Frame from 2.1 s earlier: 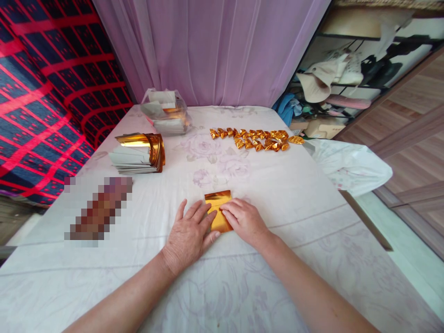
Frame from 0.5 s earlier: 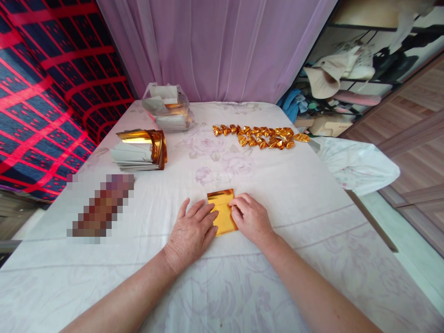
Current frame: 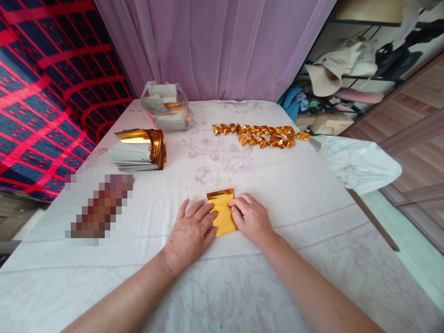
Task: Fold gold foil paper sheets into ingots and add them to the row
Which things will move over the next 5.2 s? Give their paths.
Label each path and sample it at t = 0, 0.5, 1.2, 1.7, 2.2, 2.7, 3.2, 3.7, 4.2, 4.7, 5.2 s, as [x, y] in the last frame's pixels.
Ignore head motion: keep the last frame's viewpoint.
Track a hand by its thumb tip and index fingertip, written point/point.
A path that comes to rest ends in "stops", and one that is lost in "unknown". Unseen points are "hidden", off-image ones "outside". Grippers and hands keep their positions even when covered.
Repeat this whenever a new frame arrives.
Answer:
right hand: [236, 206]/[229, 207] [236, 205]/[229, 207] [235, 206]/[228, 207] [230, 216]/[220, 218] [228, 224]/[218, 228] [226, 222]/[218, 227] [228, 214]/[218, 212] [219, 217]/[213, 203] stops

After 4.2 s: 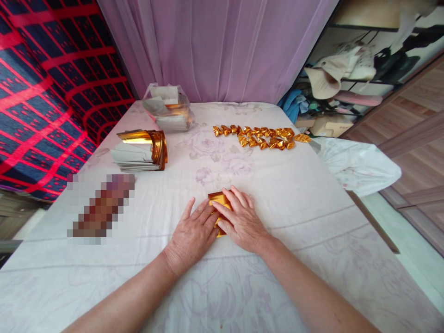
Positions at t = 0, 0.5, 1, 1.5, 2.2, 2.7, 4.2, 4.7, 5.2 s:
right hand: [218, 219]/[212, 203] [219, 220]/[213, 203] [218, 220]/[214, 203] [219, 219]/[215, 202] [224, 216]/[221, 204] [234, 236]/[227, 210] [230, 225]/[228, 215] [230, 224]/[228, 214] [231, 220]/[229, 214]

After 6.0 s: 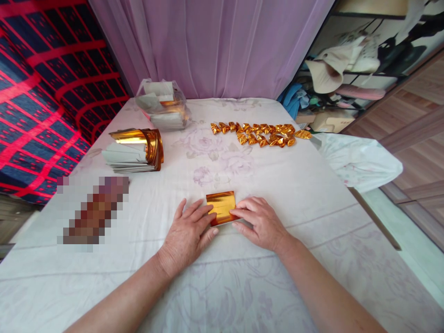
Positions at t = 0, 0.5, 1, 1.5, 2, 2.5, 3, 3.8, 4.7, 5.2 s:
left hand: [216, 228]/[216, 217] [214, 226]/[216, 217] [216, 228]/[217, 214] [216, 229]/[214, 219] [210, 224]/[214, 211] [217, 232]/[219, 217] [218, 232]/[219, 216] [226, 243]/[224, 221] stops
right hand: [233, 222]/[230, 215] [235, 217]/[231, 215] [235, 223]/[231, 216] [235, 223]/[232, 215] [234, 212]/[236, 217] [233, 207]/[238, 216] stops

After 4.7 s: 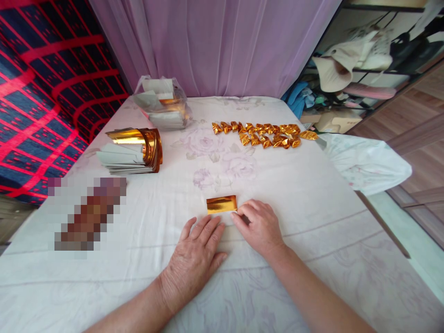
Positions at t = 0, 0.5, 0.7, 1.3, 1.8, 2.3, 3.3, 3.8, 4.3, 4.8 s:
right hand: [234, 211]/[240, 220] [234, 211]/[240, 219] [234, 211]/[239, 219] [234, 211]/[240, 219] [234, 210]/[240, 219] [234, 209]/[240, 218] [231, 213]/[238, 215] [229, 217]/[237, 214] [241, 218]/[238, 215] [239, 206]/[238, 208]

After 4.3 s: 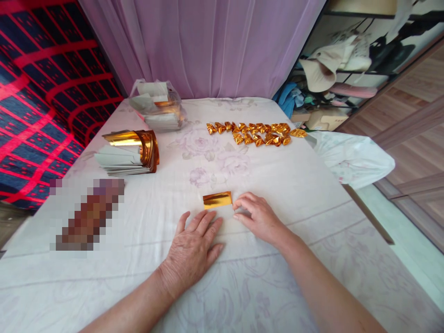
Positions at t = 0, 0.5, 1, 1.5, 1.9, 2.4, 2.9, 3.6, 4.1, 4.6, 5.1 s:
left hand: [223, 243]/[222, 221] [222, 240]/[221, 221] [221, 240]/[224, 220] [219, 239]/[223, 220] [219, 240]/[219, 222] [214, 243]/[214, 225] [210, 245]/[209, 226] stops
right hand: [236, 213]/[234, 211] [234, 202]/[233, 204] [227, 205]/[230, 208] [231, 210]/[234, 214] [231, 210]/[234, 214] [231, 210]/[234, 213] [231, 210]/[234, 213] [232, 209]/[233, 214] [218, 220]/[220, 224] [217, 219]/[221, 223] [223, 217]/[224, 221]

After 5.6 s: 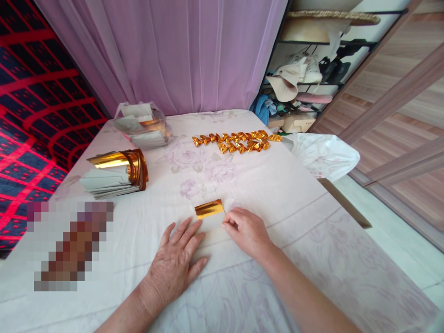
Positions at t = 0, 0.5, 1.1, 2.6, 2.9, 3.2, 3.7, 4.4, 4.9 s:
left hand: [205, 255]/[204, 238] [204, 252]/[205, 238] [203, 252]/[203, 238] [202, 253]/[203, 238] [200, 253]/[203, 238] [202, 249]/[204, 239] [201, 232]/[201, 232] stops
right hand: [226, 223]/[227, 227] [227, 223]/[227, 226] [226, 221]/[225, 225] [228, 222]/[228, 226] [229, 223]/[228, 228] [228, 223]/[228, 227] [223, 223]/[226, 227] [224, 218]/[228, 225] [216, 223]/[218, 229]

